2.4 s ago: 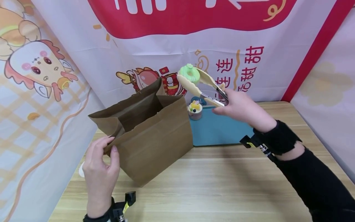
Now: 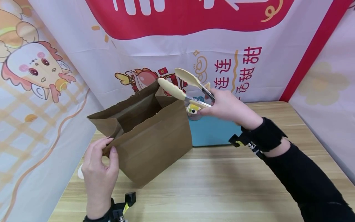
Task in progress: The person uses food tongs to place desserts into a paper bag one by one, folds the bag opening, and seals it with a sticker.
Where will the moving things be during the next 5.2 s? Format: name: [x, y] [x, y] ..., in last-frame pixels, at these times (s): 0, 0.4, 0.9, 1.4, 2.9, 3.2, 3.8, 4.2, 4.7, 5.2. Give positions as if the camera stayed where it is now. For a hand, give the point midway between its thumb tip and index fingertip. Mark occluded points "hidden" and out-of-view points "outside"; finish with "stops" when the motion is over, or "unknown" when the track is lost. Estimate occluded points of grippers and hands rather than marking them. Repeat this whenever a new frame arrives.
cream-tipped metal food tongs: [197, 96] [206, 95] [209, 106] [206, 115] [207, 119] [209, 115] [213, 105] [212, 96] [207, 90] [195, 91]
fruit-topped cupcake: [194, 111] [194, 111] [194, 111] [194, 111] [197, 107] [198, 104] [200, 92] [196, 80] [188, 71] [175, 70]
right hand: [200, 107] [208, 107] [209, 114] [208, 123] [208, 128] [211, 124] [216, 116] [215, 105] [211, 100] [204, 102]

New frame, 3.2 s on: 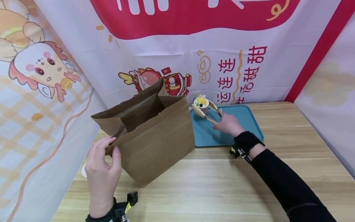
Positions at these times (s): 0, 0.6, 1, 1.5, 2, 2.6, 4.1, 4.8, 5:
cream-tipped metal food tongs: [212, 115] [218, 105] [216, 97] [212, 90] [202, 91] [181, 105] [196, 99] [226, 103] [233, 103]
fruit-topped cupcake: [201, 105] [203, 92] [199, 81] [190, 72] [176, 71] [152, 89] hidden hidden hidden
right hand: [214, 124] [220, 116] [218, 106] [214, 100] [208, 103] [192, 113] [204, 111] [227, 114] [232, 115]

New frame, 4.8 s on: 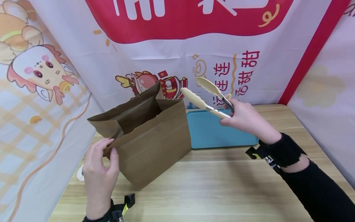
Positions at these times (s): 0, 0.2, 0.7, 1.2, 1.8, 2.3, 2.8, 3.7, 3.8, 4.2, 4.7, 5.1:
cream-tipped metal food tongs: [216, 104] [223, 105] [241, 109] [253, 116] [267, 122] [270, 127] [268, 130] [270, 135] stops
left hand: [110, 143] [110, 143] [110, 143] [111, 143] [110, 143] [110, 144] [110, 143] [108, 139] [107, 140] [102, 136] [99, 132] [107, 130]
right hand: [221, 116] [226, 117] [241, 121] [251, 125] [262, 128] [265, 136] [265, 139] unknown

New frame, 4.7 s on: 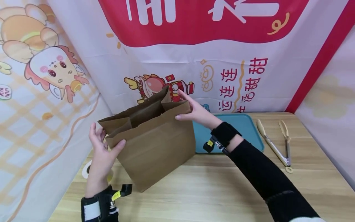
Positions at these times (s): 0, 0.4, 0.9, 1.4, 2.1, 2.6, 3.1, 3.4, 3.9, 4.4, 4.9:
brown paper bag: [154, 141] [153, 143] [155, 144] [153, 146] [153, 151] stops
left hand: [107, 131] [115, 130] [123, 134] [120, 130] [123, 135] [129, 138] [135, 128] [140, 128] [144, 124] [144, 125] [137, 126]
right hand: [175, 102] [168, 99] [169, 108] [169, 112] [177, 117] [175, 117] [169, 118] [156, 121] [151, 123] [158, 121] [167, 120]

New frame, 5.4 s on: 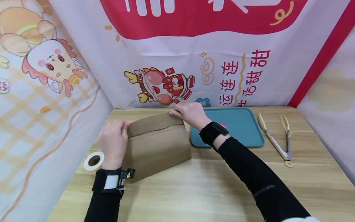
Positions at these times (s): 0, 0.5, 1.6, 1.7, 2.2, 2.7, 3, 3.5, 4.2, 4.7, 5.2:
brown paper bag: [154, 145] [152, 144] [149, 143] [150, 143] [149, 143] [148, 142] stops
roll of yellow stickers: [95, 163] [95, 163] [99, 165] [100, 165] [94, 175] [160, 164] [172, 163] [177, 165] [175, 160] stops
left hand: [125, 123] [116, 127] [102, 162] [104, 160] [89, 167] [153, 157] [166, 155] [174, 154] stops
right hand: [172, 114] [175, 115] [169, 113] [169, 112] [166, 114] [167, 120] [166, 149] [171, 155] [170, 156] [170, 155] [173, 155]

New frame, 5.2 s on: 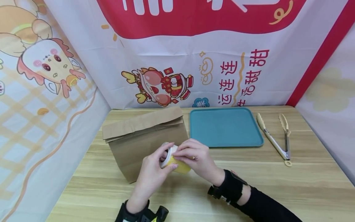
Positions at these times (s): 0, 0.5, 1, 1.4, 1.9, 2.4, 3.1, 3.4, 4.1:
roll of yellow stickers: [176, 160] [175, 162] [172, 161] [163, 162] [134, 180] [98, 185] [103, 170] [96, 169] [96, 169]
yellow sticker: hidden [176, 161] [182, 165] [186, 168] [185, 155] [179, 143] [159, 133] [153, 128] [151, 131]
left hand: [173, 155] [171, 155] [168, 154] [157, 155] [128, 172] [90, 172] [98, 161] [99, 140] [115, 132]
right hand: [172, 156] [176, 162] [181, 169] [188, 171] [182, 148] [174, 131] [157, 122] [149, 117] [146, 121]

